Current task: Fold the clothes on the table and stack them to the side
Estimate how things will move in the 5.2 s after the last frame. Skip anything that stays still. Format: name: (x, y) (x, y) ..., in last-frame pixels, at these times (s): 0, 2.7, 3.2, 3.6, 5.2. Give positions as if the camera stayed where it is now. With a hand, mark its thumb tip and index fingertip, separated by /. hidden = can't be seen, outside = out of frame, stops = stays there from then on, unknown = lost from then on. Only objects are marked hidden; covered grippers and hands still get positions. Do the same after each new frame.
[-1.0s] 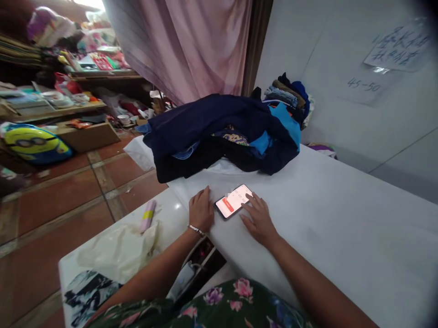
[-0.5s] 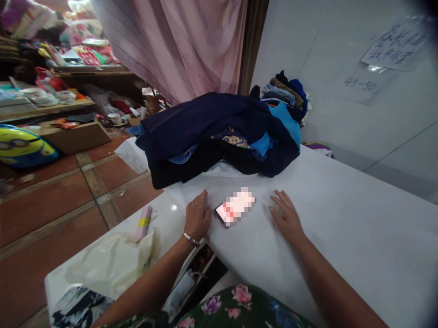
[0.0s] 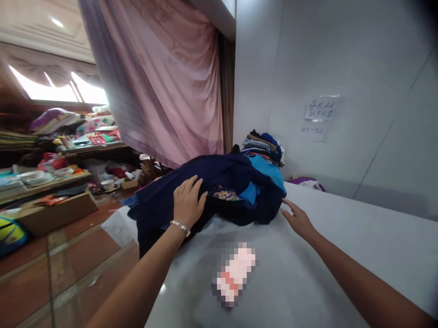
navy and light blue jacket: (209, 179) outside outside outside outside
left hand: (205, 192)/(203, 180) outside (353, 285)/(347, 291) (362, 257)/(359, 265) (302, 202)/(297, 198)
right hand: (282, 208)/(281, 199) (399, 204)/(385, 198) outside outside unknown

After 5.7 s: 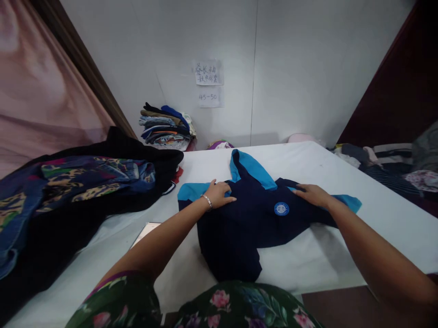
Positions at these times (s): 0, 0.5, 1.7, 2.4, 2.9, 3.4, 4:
navy and light blue jacket: (241, 217) (241, 218) (237, 220) (250, 155) (249, 165) (247, 173) (242, 204)
left hand: (236, 200)/(232, 193) (175, 191)/(167, 195) (224, 185)/(215, 190) (195, 80)/(178, 69) unknown
right hand: (292, 191)/(294, 188) (297, 201)/(294, 198) (294, 200)/(293, 207) (385, 74)/(382, 70) unknown

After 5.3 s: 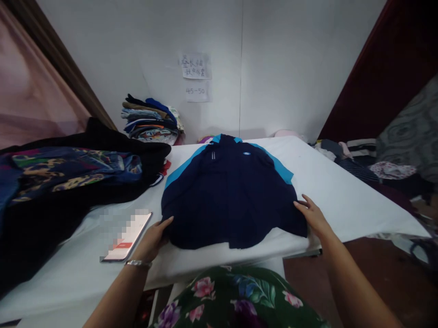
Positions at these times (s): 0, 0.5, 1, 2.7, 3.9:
left hand: (174, 218)/(174, 220) (178, 218)/(179, 217) (161, 223)/(157, 224) unknown
right hand: (294, 201)/(300, 194) (290, 209)/(300, 195) (299, 213)/(297, 202) (292, 197)/(290, 190) (235, 215)/(233, 202)

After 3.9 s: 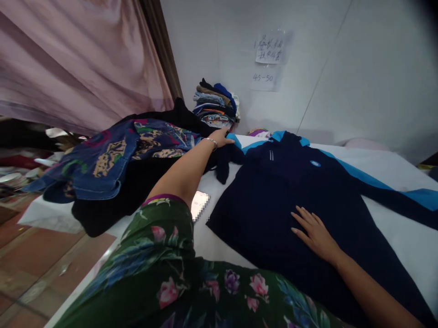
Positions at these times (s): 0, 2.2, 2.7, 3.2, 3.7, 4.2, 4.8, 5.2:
navy and light blue jacket: (291, 205) (284, 197) (282, 201) (282, 201) (282, 201) (282, 201) (288, 196) (289, 202)
left hand: (231, 140)/(230, 129) (232, 134)/(231, 129) (249, 162)/(245, 156) (250, 168)/(246, 161) (238, 185)/(233, 175) (249, 263)/(257, 250) (261, 227)/(258, 231) (259, 234)/(255, 237)
right hand: (293, 230)/(290, 214) (270, 199)/(272, 189) (279, 193)/(278, 183) (333, 190)/(340, 187) (391, 253)/(388, 242) (330, 312)/(318, 282) (334, 274)/(325, 272) (336, 273)/(330, 275)

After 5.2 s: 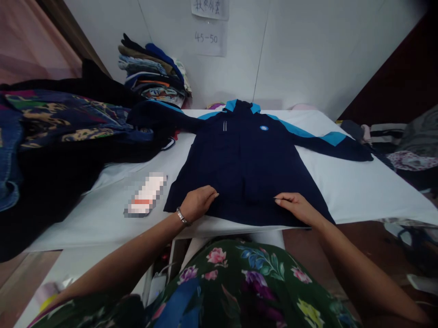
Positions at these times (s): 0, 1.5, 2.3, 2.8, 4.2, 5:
navy and light blue jacket: (244, 164) (242, 171) (239, 165) (239, 165) (234, 163) (246, 157)
left hand: (217, 195)/(215, 198) (167, 208)/(182, 194) (211, 136)/(207, 133) (203, 130)/(197, 129) (212, 143)/(214, 140) (235, 131)/(232, 127)
right hand: (275, 202)/(273, 206) (274, 227)/(270, 228) unknown

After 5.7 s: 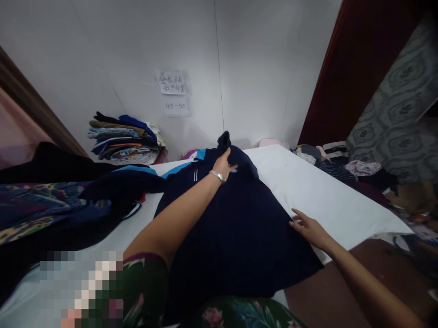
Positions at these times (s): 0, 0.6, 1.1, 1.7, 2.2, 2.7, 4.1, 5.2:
navy and light blue jacket: (222, 219) (219, 225) (203, 226) (202, 226) (205, 213) (207, 207) (209, 221) (202, 208)
left hand: (230, 146)/(232, 148) (190, 119)/(197, 121) (158, 141)/(165, 142) (150, 156)/(157, 156) (155, 176)/(160, 173) (230, 247)/(240, 233) (252, 268)/(251, 269) (243, 235)/(235, 216)
right hand: (290, 221)/(290, 209) (266, 239)/(259, 216) (230, 252)/(223, 240) (238, 195)/(236, 187) unknown

